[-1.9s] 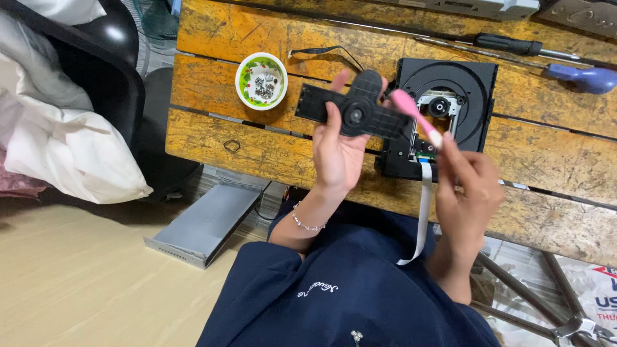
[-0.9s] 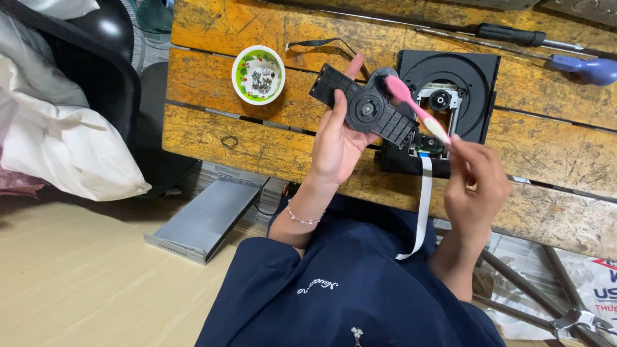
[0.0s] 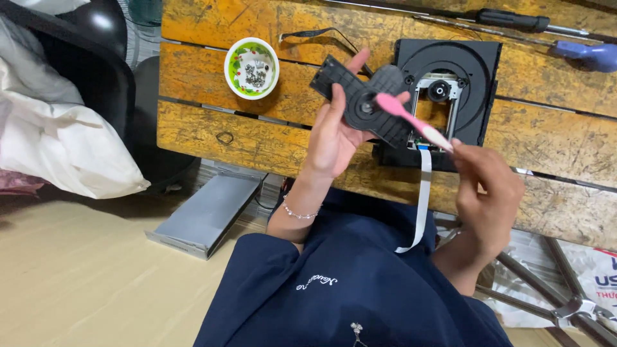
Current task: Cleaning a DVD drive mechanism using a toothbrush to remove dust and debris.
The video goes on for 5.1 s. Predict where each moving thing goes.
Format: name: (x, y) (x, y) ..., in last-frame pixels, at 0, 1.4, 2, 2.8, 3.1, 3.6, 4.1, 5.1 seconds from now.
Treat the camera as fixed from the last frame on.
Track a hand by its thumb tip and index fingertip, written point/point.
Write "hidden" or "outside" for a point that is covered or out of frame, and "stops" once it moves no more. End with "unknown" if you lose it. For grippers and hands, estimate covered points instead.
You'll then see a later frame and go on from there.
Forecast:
pink and white toothbrush: (428, 132) (425, 137) (434, 111) (453, 88) (462, 92) (444, 116) (422, 128) (435, 120)
black plastic disc clamp plate: (365, 106) (387, 107) (400, 82) (389, 66) (393, 67) (392, 86) (382, 76) (381, 73)
left hand: (342, 87)/(362, 54) (367, 77)/(367, 100) (378, 54)/(382, 73) (360, 42)/(366, 47) (357, 46)/(375, 48) (351, 85)/(362, 72) (334, 82)/(352, 70) (332, 89)/(354, 65)
right hand: (459, 156)/(454, 144) (458, 154)/(453, 148) (471, 131)/(469, 117) (483, 114)/(484, 103) (492, 111)/(492, 106) (468, 139)/(468, 135) (442, 152)/(443, 149) (453, 151)/(449, 144)

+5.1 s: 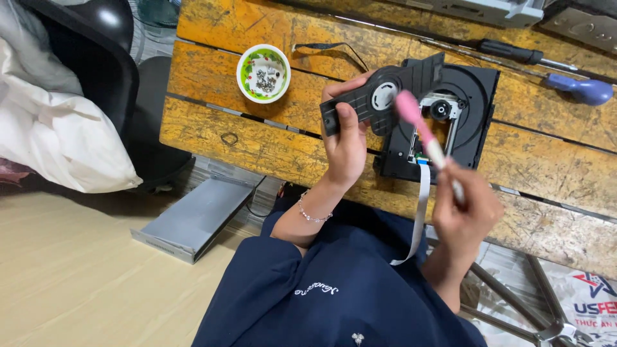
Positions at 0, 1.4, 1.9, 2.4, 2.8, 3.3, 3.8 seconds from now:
pink and white toothbrush: (430, 144) (429, 125) (422, 132) (415, 139) (409, 144) (438, 111) (401, 140)
black plastic disc clamp plate: (384, 96) (379, 95) (381, 85) (371, 93) (374, 97) (391, 101) (404, 90)
left hand: (338, 107)/(359, 87) (338, 106)/(346, 93) (342, 88)/(351, 77) (327, 81)/(343, 71) (334, 93)/(348, 68) (350, 98)/(371, 73) (357, 77)/(388, 48)
right hand: (445, 173)/(441, 167) (439, 166)/(441, 154) outside outside (434, 186)/(423, 161) (443, 167)/(447, 139) (420, 175)/(413, 161)

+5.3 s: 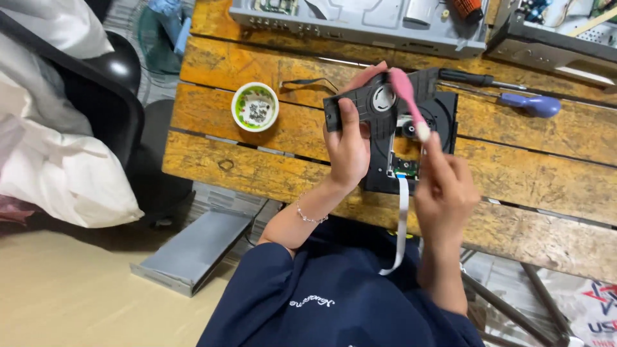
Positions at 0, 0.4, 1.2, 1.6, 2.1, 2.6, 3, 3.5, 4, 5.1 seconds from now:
pink and white toothbrush: (417, 119) (418, 135) (406, 131) (448, 109) (363, 157) (418, 162) (360, 174) (444, 124) (388, 140) (417, 143)
black plastic disc clamp plate: (383, 98) (373, 90) (359, 102) (356, 102) (356, 129) (325, 140) (323, 122) (337, 110) (356, 109) (362, 119)
left hand: (345, 104)/(374, 71) (330, 97)/(357, 61) (316, 104)/(338, 72) (316, 105)/(338, 72) (304, 142)/(344, 104) (285, 156)/(308, 128) (283, 136)/(300, 113) (291, 131)/(311, 109) (296, 116)/(320, 98) (307, 131)/(329, 100)
right hand: (425, 155)/(433, 138) (431, 165)/(433, 148) (425, 156)/(415, 144) (452, 148)/(457, 127) (390, 187)/(379, 173) (419, 199)/(430, 185) (386, 209)/(376, 191) (443, 160)/(452, 142) (408, 173)/(400, 156) (415, 182)/(418, 162)

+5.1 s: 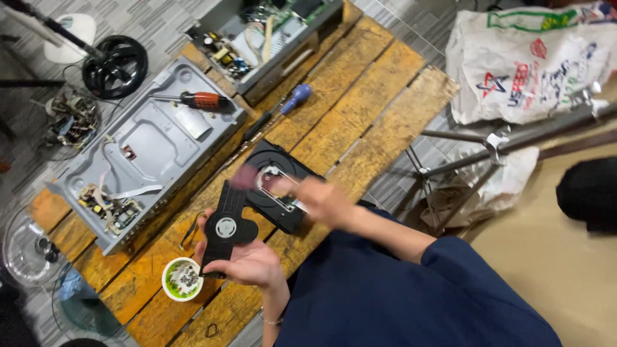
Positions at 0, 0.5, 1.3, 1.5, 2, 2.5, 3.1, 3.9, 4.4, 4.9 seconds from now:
pink and white toothbrush: (278, 185) (271, 171) (280, 187) (275, 184) (284, 154) (273, 185) (267, 193) (271, 169) (268, 165) (285, 164)
black plastic disc clamp plate: (226, 227) (222, 207) (221, 233) (230, 230) (220, 221) (217, 229) (206, 239) (198, 244) (208, 235) (204, 235)
left hand: (206, 272)/(199, 243) (189, 245)/(199, 210) (209, 268)/(206, 241) (217, 266)/(214, 238) (202, 255)/(201, 228) (200, 265)/(197, 240) (196, 284)/(187, 259) (193, 288)/(193, 265) (206, 276)/(188, 244) (202, 275)/(187, 239)
right hand: (305, 199)/(291, 192) (290, 180)/(275, 169) (300, 191)/(283, 188) (292, 193)/(284, 184) (301, 164)/(298, 163) (288, 193)/(292, 193) (282, 193)/(288, 196) (285, 173)/(292, 178) (286, 170)/(285, 174) (298, 166)/(299, 176)

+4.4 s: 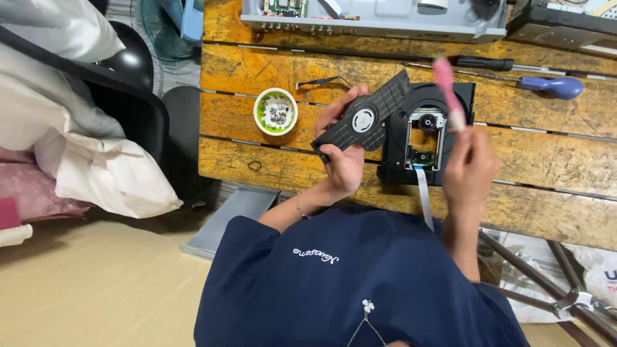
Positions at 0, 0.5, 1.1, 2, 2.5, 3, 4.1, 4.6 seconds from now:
pink and white toothbrush: (454, 110) (465, 128) (394, 152) (396, 156) (409, 143) (510, 155) (543, 214) (439, 152)
black plastic disc clamp plate: (362, 120) (362, 118) (373, 131) (381, 142) (383, 143) (349, 115) (242, 179) (256, 172)
black DVD drive mechanism with ribbon cable: (426, 134) (426, 134) (426, 134) (426, 134) (426, 134) (426, 134) (426, 134) (420, 115)
left hand: (324, 149)/(338, 106) (326, 147)/(344, 102) (331, 165)/(350, 121) (334, 172)/(357, 133) (337, 172)/(356, 134) (301, 134)/(316, 102) (198, 221)/(195, 182) (211, 206)/(214, 172)
right hand: (463, 135)/(453, 135) (475, 145)/(459, 150) (411, 157)/(407, 159) (411, 154)/(413, 156) (422, 146)/(417, 150) (517, 168)/(512, 174) (512, 223)/(521, 222) (432, 169)/(458, 158)

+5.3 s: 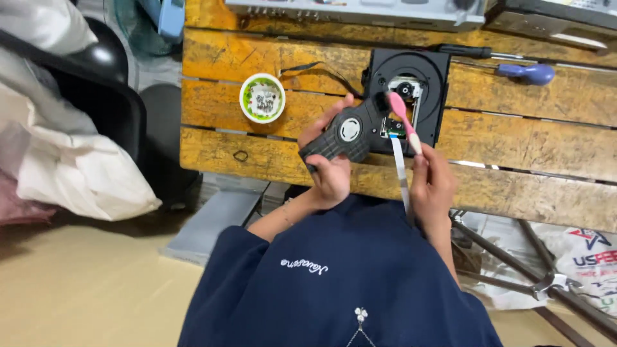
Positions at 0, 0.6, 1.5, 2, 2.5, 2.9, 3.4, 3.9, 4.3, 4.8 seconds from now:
pink and white toothbrush: (412, 135) (387, 154) (447, 120) (464, 104) (402, 151) (405, 160) (393, 169) (404, 155) (396, 153) (380, 164)
black plastic disc clamp plate: (349, 129) (375, 135) (364, 106) (335, 102) (356, 127) (376, 148) (380, 146) (371, 135) (381, 129) (398, 135)
left hand: (309, 161)/(321, 120) (344, 166)/(375, 113) (312, 153)/(346, 122) (285, 150)/(304, 120) (323, 180)/(327, 149) (336, 195)/(344, 167) (339, 191)/(351, 167) (325, 175)/(341, 152) (344, 173)/(355, 148) (350, 186)/(387, 141)
right hand: (421, 155)/(415, 143) (398, 164)/(388, 160) (447, 143)/(445, 149) (467, 129)/(466, 134) (404, 155)/(402, 156) (411, 167)/(408, 155) (395, 173)/(402, 160) (409, 163)/(415, 158) (399, 158)/(412, 159) (380, 171)/(396, 169)

